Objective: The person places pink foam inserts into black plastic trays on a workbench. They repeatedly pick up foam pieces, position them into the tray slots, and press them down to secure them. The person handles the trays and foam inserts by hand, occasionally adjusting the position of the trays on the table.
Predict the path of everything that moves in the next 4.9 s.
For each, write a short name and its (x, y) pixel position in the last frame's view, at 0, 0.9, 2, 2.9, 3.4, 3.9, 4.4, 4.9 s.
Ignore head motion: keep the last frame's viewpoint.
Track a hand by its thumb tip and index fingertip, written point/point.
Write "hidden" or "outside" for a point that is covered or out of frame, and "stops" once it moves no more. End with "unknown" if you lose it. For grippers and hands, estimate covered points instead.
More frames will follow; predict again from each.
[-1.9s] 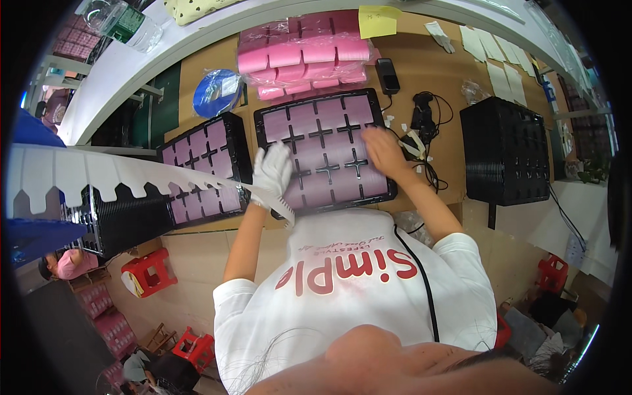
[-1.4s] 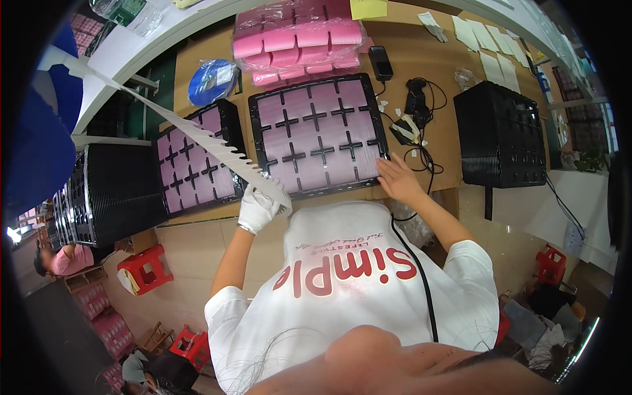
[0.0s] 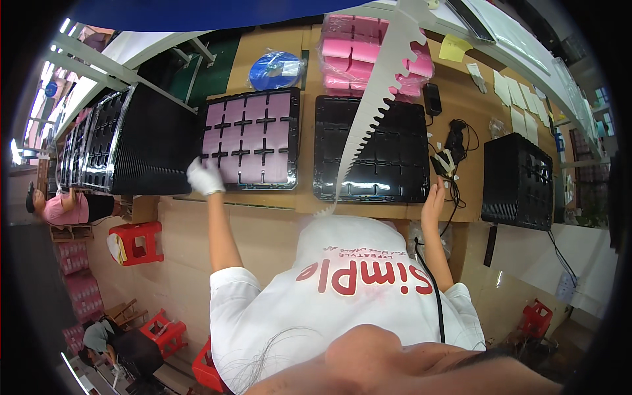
white strip of adhesive tabs: (369, 109) (375, 124) (374, 111) (338, 78) (341, 90) (355, 96) (346, 77) (350, 80)
left hand: (213, 161)/(205, 159) (342, 197)/(336, 197) (332, 171)/(333, 172) (311, 169)/(313, 178) (311, 169)/(314, 172) (320, 161)/(323, 159) (327, 163)/(330, 169) (328, 164)/(330, 172)
right hand: (433, 185)/(437, 176) (374, 184)/(369, 172) (344, 193)/(343, 191) (329, 112)/(333, 107) (349, 136)/(349, 134) (336, 188)/(337, 185) (401, 119)/(404, 119) (404, 117)/(409, 116)

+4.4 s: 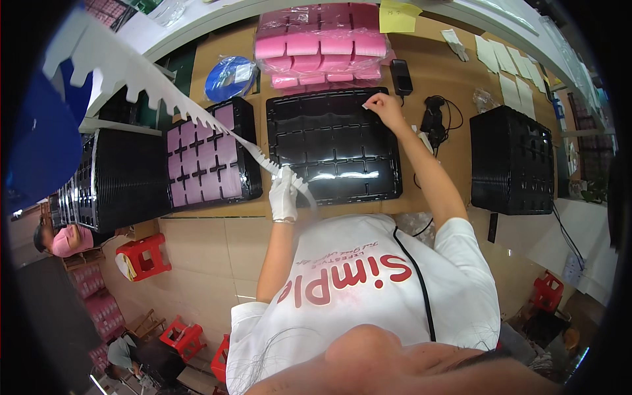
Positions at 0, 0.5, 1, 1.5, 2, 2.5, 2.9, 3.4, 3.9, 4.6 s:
white strip of adhesive tabs: (212, 121) (217, 119) (210, 130) (224, 156) (212, 159) (215, 161) (229, 130) (246, 130) (253, 135) (252, 134)
left hand: (286, 169)/(291, 174) (287, 170)/(292, 177) (286, 177)/(289, 177) (289, 183)/(290, 191) (276, 186)/(279, 195) (283, 187)/(285, 189) (310, 170)/(311, 168) (329, 166)/(330, 169) (329, 177)/(328, 181) (327, 177)/(327, 182)
right hand: (365, 106)/(369, 105) (373, 102)/(378, 99) (334, 166)/(328, 164) (299, 198)/(301, 194) (296, 184)/(299, 180) (306, 184)/(304, 181) (316, 181)/(319, 178) (339, 181)/(342, 177) (386, 178)/(391, 177) (386, 181)/(389, 179)

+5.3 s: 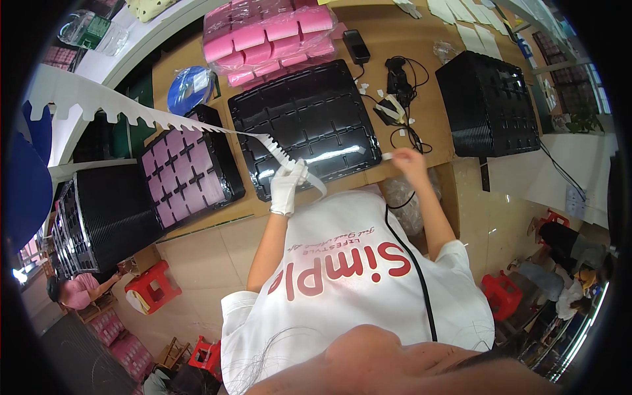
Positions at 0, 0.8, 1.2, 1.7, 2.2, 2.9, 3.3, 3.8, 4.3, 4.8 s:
pink foam sheet: hidden hidden hidden hidden (270, 40) (280, 68) (302, 123) stops
white strip of adhesive tabs: (202, 125) (155, 157) stops
left hand: (303, 162)/(303, 167) (269, 220)/(259, 218) (232, 207)/(223, 204) (254, 91)/(247, 95) (271, 50)/(273, 33) (240, 99)/(241, 109) (271, 167)/(268, 179) (274, 174)/(263, 183) (262, 127)/(257, 113) (270, 141)/(263, 122)
right hand: (394, 159)/(393, 155) (292, 45)/(290, 38) (290, 36)/(287, 28) (286, 37)/(285, 32) (285, 38)/(284, 34) (339, 78)/(339, 79) (358, 148)/(363, 146) (361, 146)/(366, 142) (334, 97)/(329, 79) (352, 106)/(350, 91)

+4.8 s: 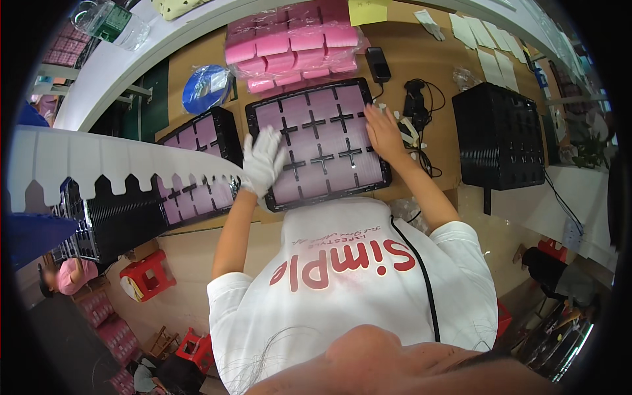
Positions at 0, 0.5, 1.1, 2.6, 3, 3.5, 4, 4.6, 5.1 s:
black plastic tray: (318, 143) (318, 143) (295, 144) (194, 170) stops
pink foam sheet: (318, 142) (317, 143) (299, 140) (190, 171) stops
white strip of adhesive tabs: (173, 163) (173, 163) (173, 163) (173, 163) (260, 157) (221, 140) (245, 142) (240, 126) (236, 137)
left hand: (283, 152)/(278, 133) (288, 203)/(283, 189) (244, 181)/(236, 180) (289, 193)/(295, 188) (281, 208)/(279, 200) (268, 182)/(278, 181) (272, 175)/(276, 180) stops
right hand: (368, 126)/(367, 111) (375, 185)/(373, 168) (393, 158)/(399, 146) (308, 208)/(295, 191) (312, 216)/(308, 212) (290, 180)/(289, 179) (285, 181)/(286, 178) (268, 111)/(271, 108) (277, 121)/(279, 117)

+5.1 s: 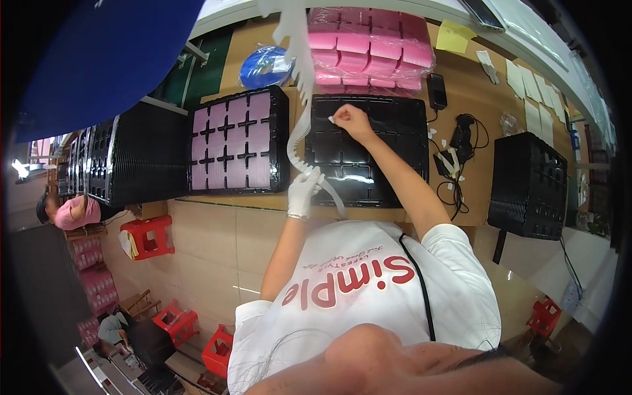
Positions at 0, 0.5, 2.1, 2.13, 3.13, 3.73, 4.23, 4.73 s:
white strip of adhesive tabs: (304, 117) (301, 109) (296, 84) (296, 83) (312, 128) (281, 137) (287, 144) (323, 131)
left hand: (317, 169)/(318, 176) (319, 171)/(319, 177) (333, 164)/(332, 172) (334, 165)/(332, 172) (325, 181)/(327, 182) (304, 186)/(306, 193) (318, 187)/(320, 188) (345, 176)/(345, 181)
right hand: (333, 118)/(335, 115) (323, 108)/(323, 105) (398, 124)/(402, 122) (406, 116)/(410, 115) (334, 188)/(336, 187) (325, 182)/(328, 180) (338, 185)/(336, 183) (379, 192)/(382, 190)

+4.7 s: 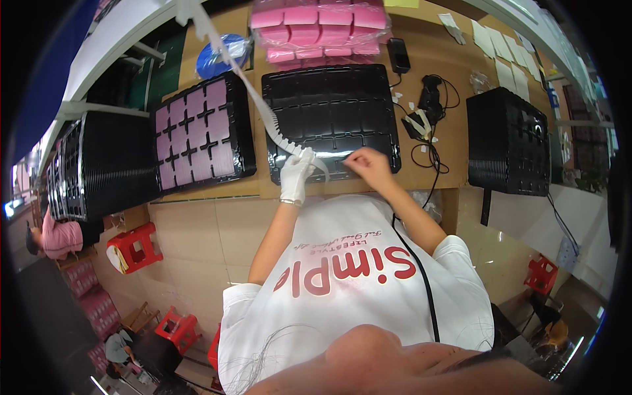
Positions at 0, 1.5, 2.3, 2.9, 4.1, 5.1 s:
pink foam sheet: hidden hidden (316, 11) (319, 37) (329, 121) (329, 120)
white strip of adhesive tabs: (257, 99) (169, 99) stops
left hand: (310, 151)/(311, 157) (271, 201)/(261, 194) (323, 48)/(314, 33) (266, 67)/(267, 75) (273, 160)/(260, 157) (298, 180)/(302, 164)
right hand: (348, 162)/(350, 160) (343, 36)/(340, 29) (334, 19)/(333, 14) (373, 65)/(374, 67) (392, 148)/(398, 136) (381, 171)/(377, 152)

